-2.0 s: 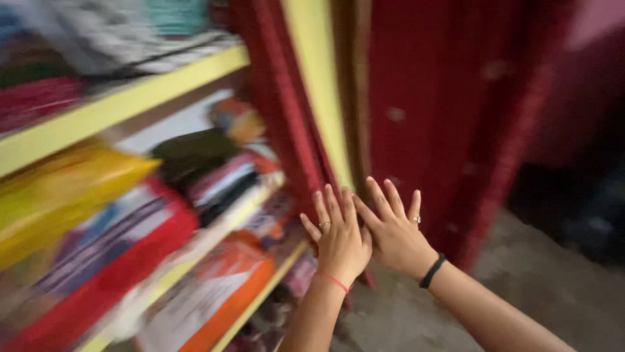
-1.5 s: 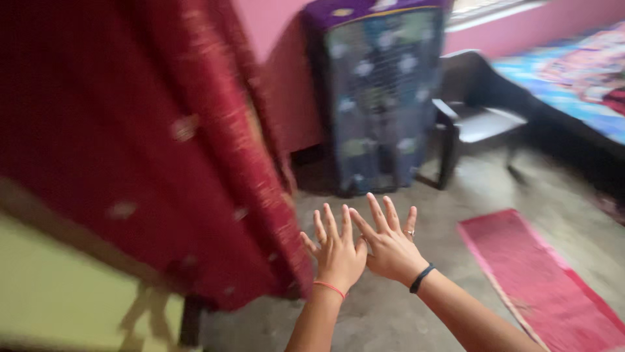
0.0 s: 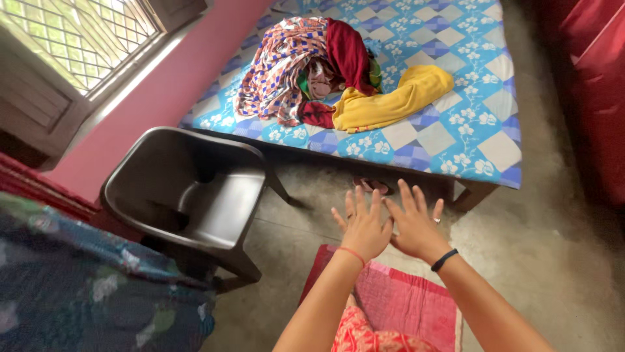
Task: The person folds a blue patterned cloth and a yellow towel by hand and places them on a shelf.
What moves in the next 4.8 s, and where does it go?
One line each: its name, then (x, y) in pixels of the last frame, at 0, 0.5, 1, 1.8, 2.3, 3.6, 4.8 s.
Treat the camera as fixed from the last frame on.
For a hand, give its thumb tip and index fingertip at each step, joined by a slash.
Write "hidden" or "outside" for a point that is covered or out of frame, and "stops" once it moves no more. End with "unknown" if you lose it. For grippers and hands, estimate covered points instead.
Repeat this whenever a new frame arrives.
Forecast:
yellow towel: (394, 104) (394, 104) (394, 104) (402, 102) (398, 82) (432, 92) (463, 95)
left hand: (392, 223)/(375, 193) (376, 137)/(367, 118) (377, 106)/(365, 96) (359, 112)/(350, 107) (390, 105)/(392, 99) (416, 77)/(406, 79) (478, 72)/(473, 76)
right hand: (387, 231)/(387, 201) (373, 144)/(376, 123) (384, 106)/(390, 96) (380, 118)/(381, 117) (399, 105)/(400, 103) (552, 67)/(545, 71) (476, 80)/(474, 70)

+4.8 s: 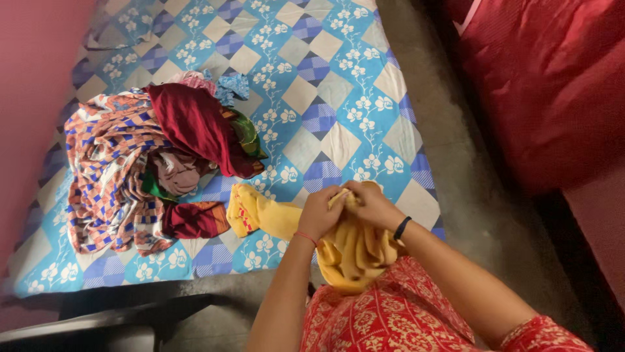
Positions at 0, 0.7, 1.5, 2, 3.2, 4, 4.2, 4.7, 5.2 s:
yellow towel: (337, 240) (313, 230) (295, 204) (289, 198) (299, 199) (322, 223) (339, 222) (367, 224) (344, 281)
left hand: (346, 199)/(343, 196) (306, 195)/(304, 191) (225, 243)/(220, 247) (240, 207)/(230, 194) (294, 217)/(304, 212) (270, 211)/(266, 215) (284, 209)/(283, 211) (310, 220)/(306, 225) (328, 268)/(317, 261)
right hand: (348, 205)/(342, 186) (332, 208)/(331, 195) (323, 123)/(323, 111) (326, 148)/(328, 148) (307, 253)/(305, 245) (405, 185)/(404, 185) (419, 174)/(422, 175) (438, 167)/(441, 163) (337, 254)/(329, 247)

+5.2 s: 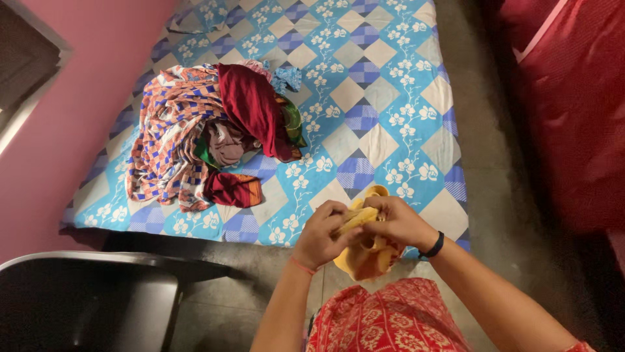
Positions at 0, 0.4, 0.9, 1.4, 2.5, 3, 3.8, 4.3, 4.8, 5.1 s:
yellow towel: (369, 249) (316, 274) (253, 319) (275, 283) (233, 302) (248, 339) (245, 324) (226, 315) (231, 308) (273, 239)
left hand: (357, 233)/(348, 226) (293, 274)/(290, 256) (198, 326)/(199, 320) (159, 309)/(147, 313) (257, 304)/(257, 301) (244, 304)/(235, 302) outside/(179, 350) outside (136, 301)/(128, 290) (188, 209)/(192, 204)
right hand: (366, 226)/(359, 220) (290, 259)/(289, 252) (281, 254)/(275, 252) (333, 185)/(330, 189) (260, 313)/(249, 292) outside (287, 269)/(277, 260) (286, 255)/(277, 253) (295, 229)/(287, 224) (329, 148)/(321, 147)

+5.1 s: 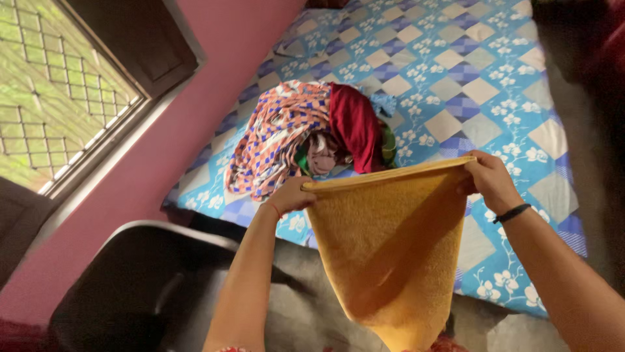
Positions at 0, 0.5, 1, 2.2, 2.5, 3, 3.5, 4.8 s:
yellow towel: (393, 244) (481, 50) (469, 145) (461, 174) (458, 182) (459, 180) (459, 181) (449, 224)
left hand: (312, 200)/(314, 197) (408, 5)/outside (405, 160)/(406, 159) (425, 144)/(422, 137) (439, 187)/(440, 171) (426, 213)/(438, 199) (417, 203)/(429, 195) (402, 210)/(399, 217)
right hand: (468, 165)/(458, 164) outside (538, 186)/(535, 185) (515, 162)/(523, 156) (474, 183)/(481, 171) (467, 217)/(466, 198) (475, 216)/(475, 201) (492, 226)/(491, 235)

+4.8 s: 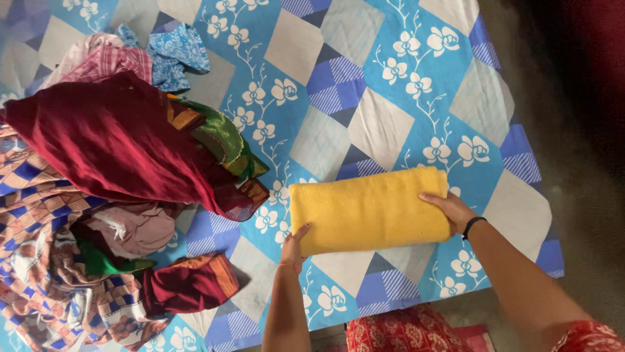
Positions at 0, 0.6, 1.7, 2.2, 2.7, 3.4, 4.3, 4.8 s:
yellow towel: (369, 210) (307, 190) outside outside outside outside hidden hidden
left hand: (305, 225)/(306, 225) (207, 285)/(232, 230) outside outside outside unknown
right hand: (423, 196)/(422, 194) (407, 169)/(388, 166) outside outside outside unknown

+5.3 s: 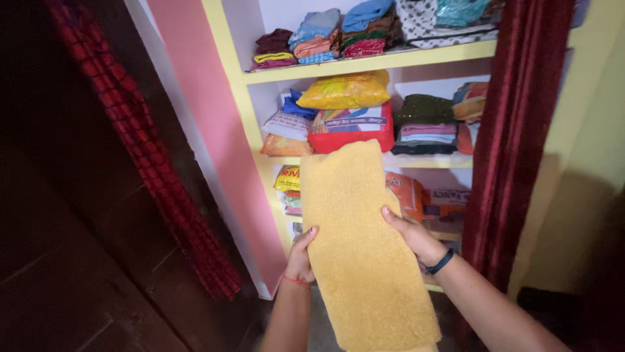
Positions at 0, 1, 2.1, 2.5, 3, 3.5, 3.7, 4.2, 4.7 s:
yellow towel: (363, 249) (331, 127) (272, 64) (272, 39) (275, 28) (303, 7) (325, 18) (327, 8) (330, 19)
left hand: (315, 228)/(328, 219) (307, 148)/(310, 136) (256, 64)/(252, 51) (246, 40)/(253, 35) (259, 55)/(251, 45) (277, 19)/(271, 15) (295, 20)/(302, 21) (302, 17)/(302, 10) (307, 25)/(297, 18)
right hand: (386, 211)/(373, 215) (342, 88)/(336, 91) (285, 64)/(284, 35) (289, 28)/(284, 5) (293, 12)/outside outside (340, 4)/(342, 0) outside (346, 10)/(351, 6)

